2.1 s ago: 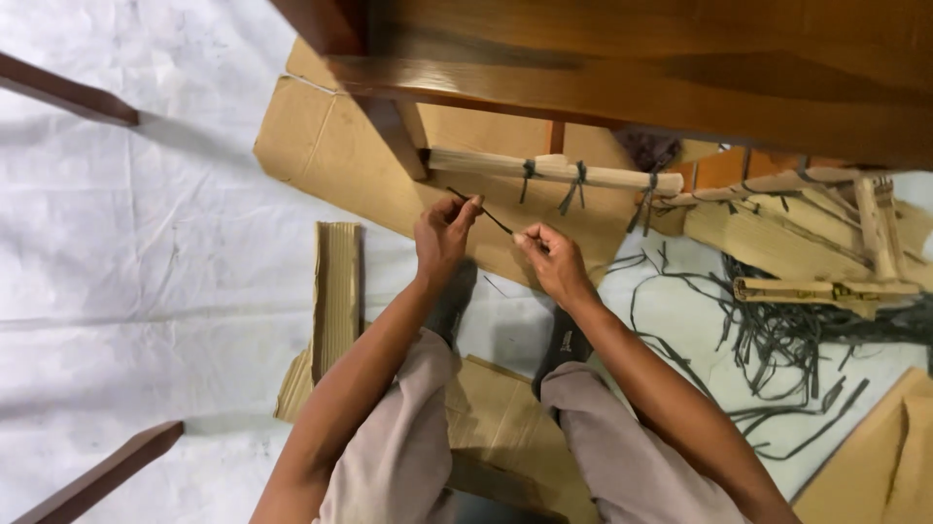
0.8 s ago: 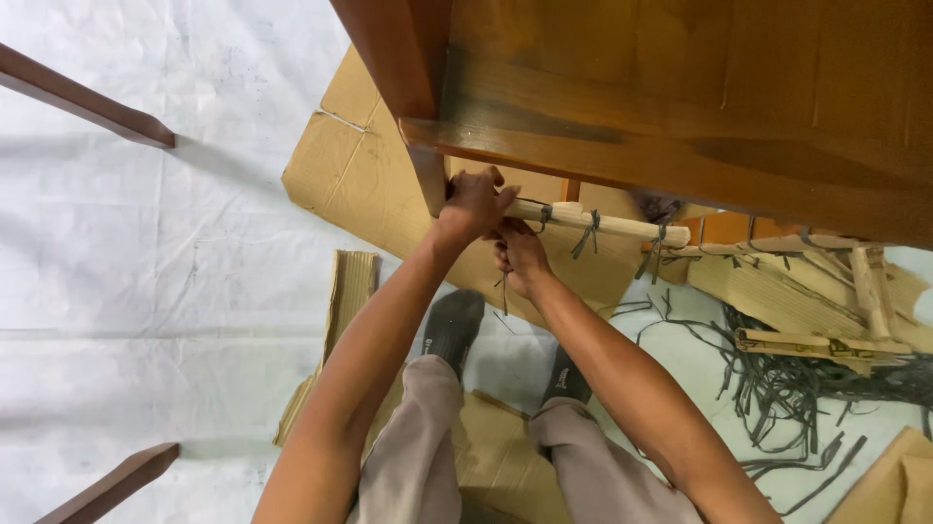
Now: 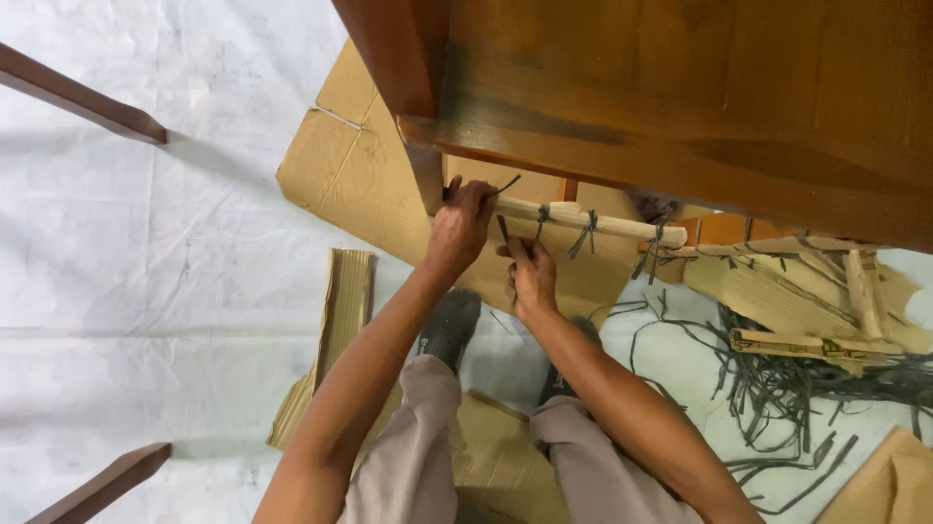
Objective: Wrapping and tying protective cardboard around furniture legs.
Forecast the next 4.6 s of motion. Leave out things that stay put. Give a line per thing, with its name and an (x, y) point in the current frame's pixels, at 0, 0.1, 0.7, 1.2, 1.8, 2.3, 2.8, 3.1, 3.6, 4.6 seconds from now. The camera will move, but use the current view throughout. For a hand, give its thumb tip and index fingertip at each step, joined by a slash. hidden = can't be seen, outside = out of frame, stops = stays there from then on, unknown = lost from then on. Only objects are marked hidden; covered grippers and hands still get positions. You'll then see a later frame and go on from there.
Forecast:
black tie string: (499, 215) (499, 217) (479, 218) (490, 213) (502, 209) (491, 207) (494, 206) (496, 204) (486, 199) (485, 204)
left hand: (493, 198)/(491, 195) (488, 201)/(491, 193) (474, 200)/(477, 188) (494, 208)/(495, 199) (489, 214)/(495, 204) (485, 205)/(488, 191) (487, 212)/(482, 211) (490, 210)/(492, 213) (473, 195)/(474, 182) (480, 188)/(483, 180)
right hand: (511, 241)/(507, 241) (508, 249)/(505, 248) (480, 250)/(471, 235) (494, 238)/(498, 231) (510, 207)/(514, 203) (501, 221)/(496, 208) (499, 214)/(502, 213) (501, 213)/(504, 215) (501, 218)/(500, 208) (500, 237)/(495, 224)

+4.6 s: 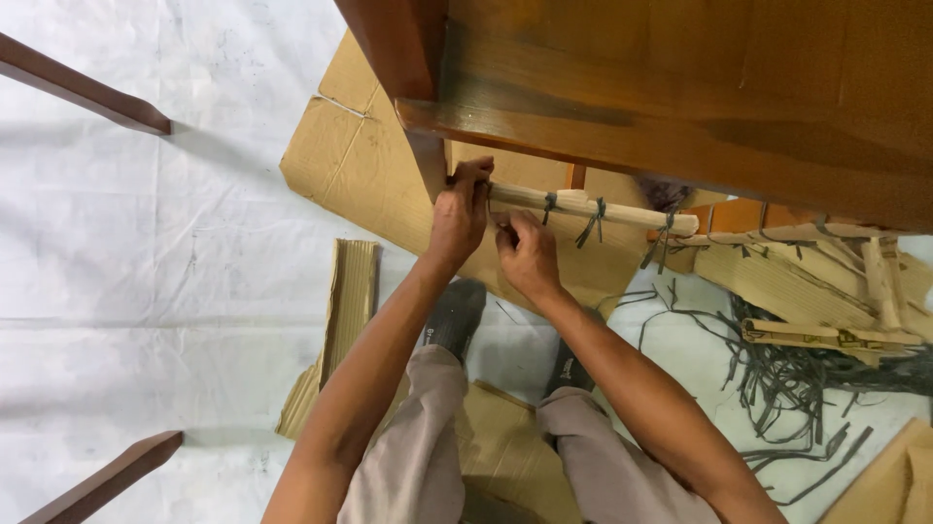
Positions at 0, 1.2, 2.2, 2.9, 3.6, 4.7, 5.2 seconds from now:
left hand: (483, 182)/(486, 174) (479, 206)/(488, 184) (486, 197)/(485, 189) (484, 198)/(487, 189) (481, 197)/(486, 185) (481, 193)/(482, 186) (484, 188)/(481, 184)
right hand: (503, 231)/(498, 218) (497, 202)/(493, 197) (501, 192)/(505, 193) (493, 204)/(494, 194) (495, 206)/(493, 201) (503, 218)/(504, 211) (500, 231)/(504, 227)

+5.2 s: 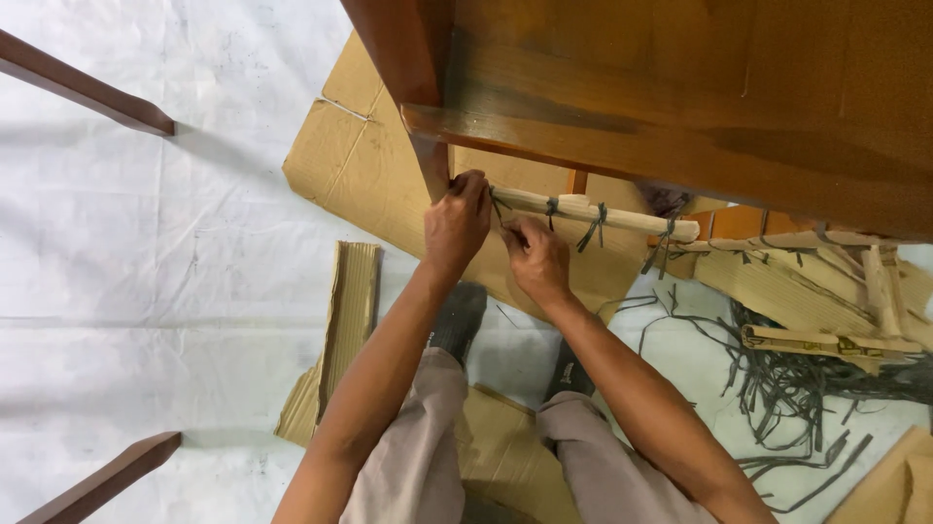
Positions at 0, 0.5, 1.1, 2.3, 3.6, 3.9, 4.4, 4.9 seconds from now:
wooden chair: (644, 106) (644, 106) (676, 110) (654, 40) outside outside (705, 24) (691, 43)
black tie string: (493, 199) (494, 203) (538, 159) stops
left hand: (488, 188)/(485, 185) (485, 196)/(487, 180) (462, 135)/(420, 88) outside (468, 1)/outside (480, 5)/outside (491, 119)/(471, 78) (491, 128)/(461, 84)
right hand: (504, 232)/(508, 228) (520, 243)/(523, 239) (929, 284)/outside (882, 228)/outside outside outside outside outside

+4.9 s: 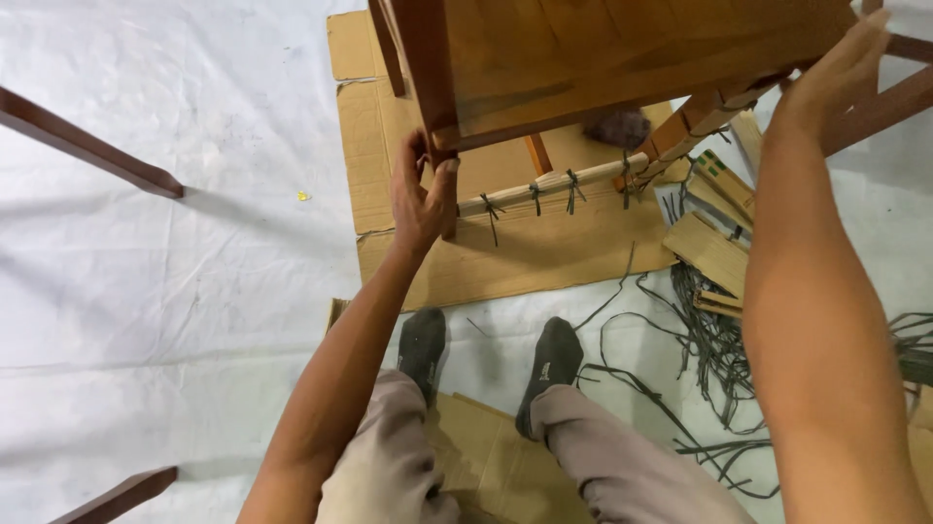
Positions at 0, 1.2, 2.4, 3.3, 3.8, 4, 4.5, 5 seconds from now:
wooden chair: (598, 80) (615, 97) stops
black tie string: (612, 295) (612, 295) (612, 295) (612, 295) (612, 295) (612, 295) (622, 301) (592, 314)
left hand: (449, 159)/(424, 129) (555, 431)/(565, 385) (576, 288)/(578, 271) (629, 273)/(633, 261) (604, 270)/(608, 255) (574, 260)/(580, 243) (491, 254)/(494, 234) (477, 254)/(481, 233)
right hand: (864, 39)/(859, 21) (658, 348)/(647, 312) (659, 379)/(656, 363) (634, 367)/(639, 369) (611, 352)/(623, 335) (609, 349)/(617, 326) (601, 335)/(612, 320) (586, 328)/(589, 324)

